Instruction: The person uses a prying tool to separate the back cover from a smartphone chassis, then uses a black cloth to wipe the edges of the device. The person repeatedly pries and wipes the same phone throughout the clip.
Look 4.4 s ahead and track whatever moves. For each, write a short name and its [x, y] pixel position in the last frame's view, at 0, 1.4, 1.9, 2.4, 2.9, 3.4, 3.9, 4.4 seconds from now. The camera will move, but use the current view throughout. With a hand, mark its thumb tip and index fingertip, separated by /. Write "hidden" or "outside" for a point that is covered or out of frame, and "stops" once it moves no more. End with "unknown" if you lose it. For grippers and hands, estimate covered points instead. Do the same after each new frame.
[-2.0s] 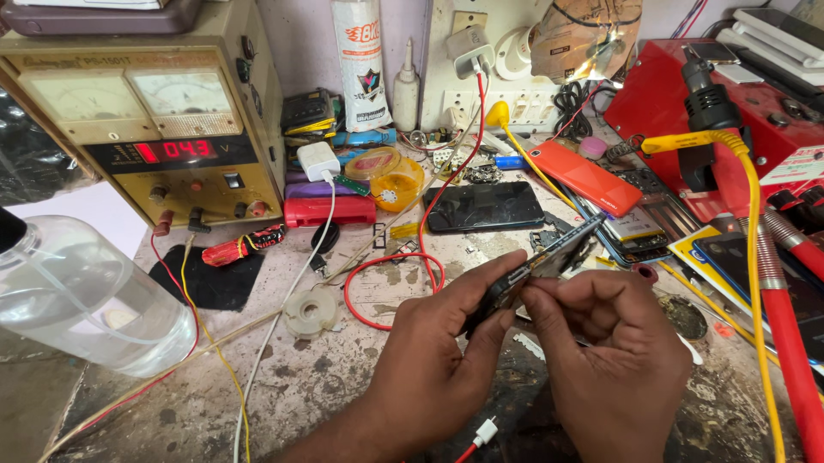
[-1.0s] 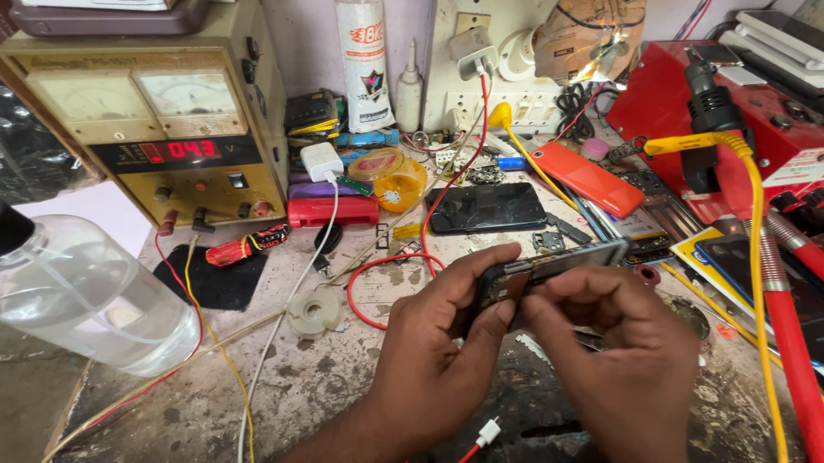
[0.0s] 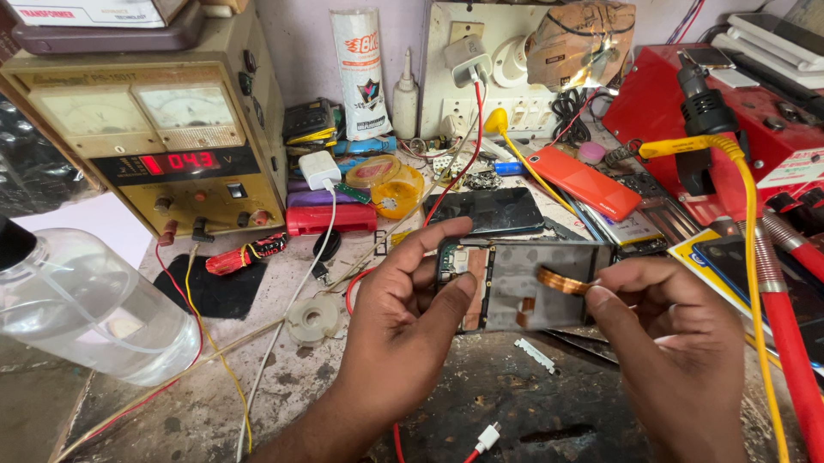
black smartphone chassis: [525, 283] [483, 344] [500, 311] [488, 304] [468, 344] [471, 356] [476, 355] [477, 351]
phone motherboard with copper shield: [463, 280] [483, 288] [478, 279] [474, 271] [470, 264] [482, 281] [551, 227] hidden
left hand: [469, 286]/[469, 228] [494, 309]/[531, 275] [514, 331]/[525, 247] [502, 321]/[509, 242] [434, 265]/[508, 284] [417, 267]/[516, 328] [437, 262]/[513, 303] [418, 256]/[527, 286]
right hand: [596, 297]/[605, 278] [554, 282]/[598, 259] [558, 280]/[605, 256] [541, 270]/[582, 250] [532, 285]/[545, 250] [500, 326]/[495, 273] [576, 235]/[560, 213] [552, 294]/[546, 280]

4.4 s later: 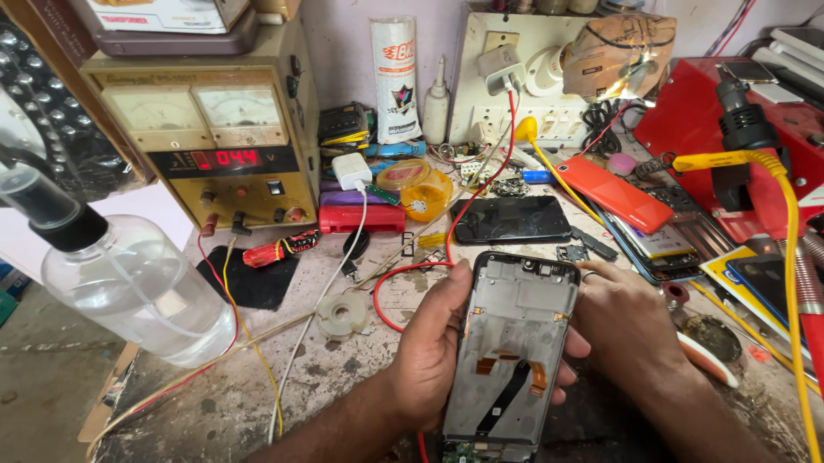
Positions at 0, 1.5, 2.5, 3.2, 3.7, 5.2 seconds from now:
black smartphone chassis: [510, 358] [524, 304] [546, 353] [496, 367] [507, 367] [547, 368]
thin metal razor blade: [570, 369] [570, 369] hidden [599, 352] [606, 352] [610, 356]
left hand: [455, 261]/[563, 297] [563, 362]/[521, 239] [585, 421]/[555, 271] [542, 421]/[581, 348] [553, 429]/[593, 332] [592, 411]/[568, 297]
right hand: [581, 307]/[576, 293] [586, 346]/[598, 304] [592, 384]/[586, 359] [612, 370]/[626, 347] [621, 374]/[619, 355] [621, 389]/[645, 371]

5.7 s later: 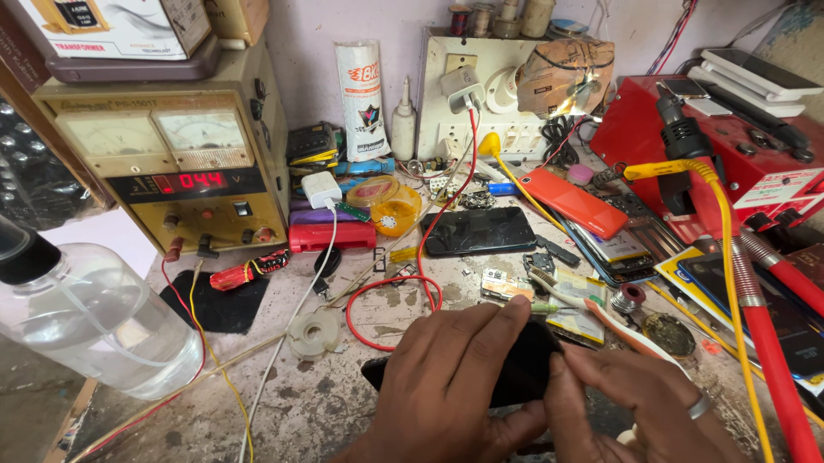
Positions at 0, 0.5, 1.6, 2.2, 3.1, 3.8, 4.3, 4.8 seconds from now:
black smartphone chassis: [509, 367] [510, 369] [511, 370] [499, 357] [497, 352] [494, 353] [482, 355] [475, 353]
left hand: [548, 402]/[516, 300] [551, 391]/[513, 310] [553, 394]/[518, 315] [553, 388]/[486, 288] [550, 382]/[480, 287] [517, 382]/[483, 297] [512, 383]/[467, 311] [501, 383]/[462, 301]
right hand: [558, 364]/[576, 351] [552, 384]/[568, 365] [564, 389]/[579, 366] [586, 389]/[593, 371] [570, 383]/[582, 370] [574, 386]/[584, 358] [554, 401]/[559, 376] [543, 399]/[548, 372]

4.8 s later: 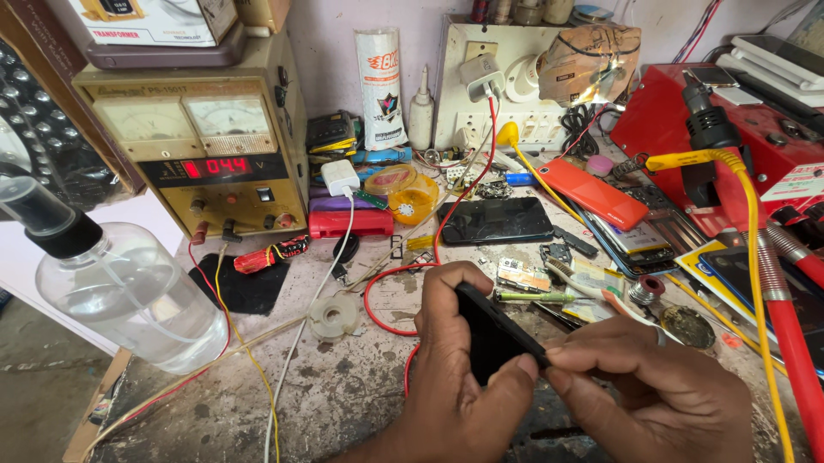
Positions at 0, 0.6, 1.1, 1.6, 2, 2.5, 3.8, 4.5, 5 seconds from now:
black smartphone chassis: [493, 337] [488, 336] [493, 324] [491, 324] [485, 323] [482, 322] [477, 314] [271, 365] outside
left hand: [519, 367]/[481, 285] [508, 376]/[478, 280] [515, 343]/[481, 270] [524, 341]/[489, 280] [513, 352]/[478, 274] [504, 356]/[474, 271] [508, 338]/[475, 286] [303, 393]/[249, 337] outside/[44, 459]
right hand: [560, 384]/[565, 358] [549, 388]/[554, 366] [560, 364]/[568, 340] [554, 362]/[567, 339] [550, 372]/[556, 349] [544, 375]/[549, 352] [545, 352]/[548, 330] [350, 401]/[350, 382] [275, 372]/[278, 356]

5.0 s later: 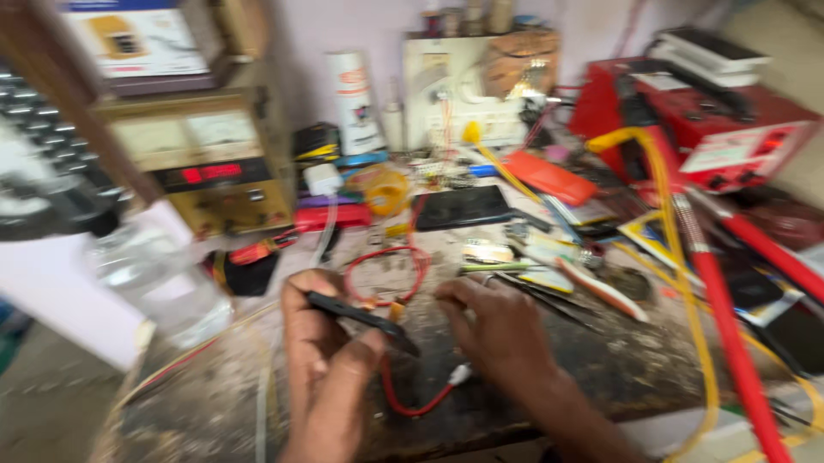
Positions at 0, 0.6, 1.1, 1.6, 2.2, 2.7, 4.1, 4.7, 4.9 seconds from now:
black smartphone chassis: [363, 322] [403, 327] [419, 334] [553, 306] [684, 293] [702, 294] [728, 329] [778, 359] [763, 337]
black ESD plastic sheet: [242, 271] [375, 240] [397, 249] [646, 260] outside outside outside outside outside
red wrapped wire bundle: [263, 247] [263, 247] [396, 234] [419, 258] stops
left hand: [370, 349]/[337, 295] [419, 353]/[391, 306] [433, 353]/[404, 307] [575, 317]/[545, 278] [715, 297]/[678, 258] [731, 301]/[699, 265] [768, 345]/[724, 298] outside outside/[816, 291]
right hand: [438, 301]/[438, 291] [385, 258]/[393, 242] [412, 265]/[424, 238] [637, 256]/[641, 239] [778, 351]/[798, 311] [803, 349]/[813, 332] outside outside outside

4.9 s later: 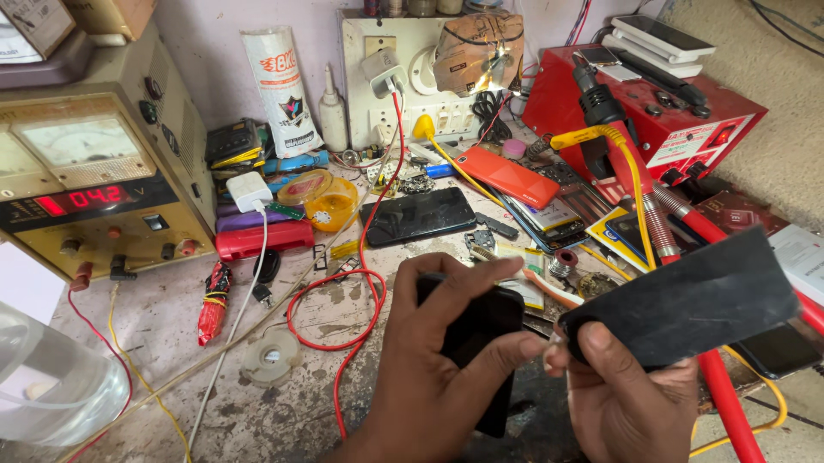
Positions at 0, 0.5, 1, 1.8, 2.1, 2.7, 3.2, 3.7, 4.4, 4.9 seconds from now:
black smartphone chassis: [479, 334] [489, 345] [483, 340] [515, 338] [569, 333] [607, 336] [599, 341] [596, 340] [580, 339] [583, 345]
black ESD plastic sheet: [680, 304] [632, 391] [633, 398] [638, 421] [694, 433] [738, 439] [723, 450] [707, 455] [708, 446] [695, 444]
left hand: [539, 351]/[509, 268] [530, 360]/[520, 299] [525, 356]/[451, 246] [553, 353]/[492, 261] [601, 340]/[551, 262] [627, 340]/[601, 266] [623, 338]/[606, 268] [618, 337]/[603, 277] [601, 349]/[591, 260] [598, 353]/[589, 275]
right hand: [596, 336]/[608, 310] [570, 365]/[591, 353] [556, 362]/[573, 349] [569, 360]/[605, 354] [623, 365]/[673, 358] [668, 368]/[705, 355] outside/[686, 370] [703, 433]/[674, 357] [662, 403]/[661, 350] [648, 415]/[657, 358]

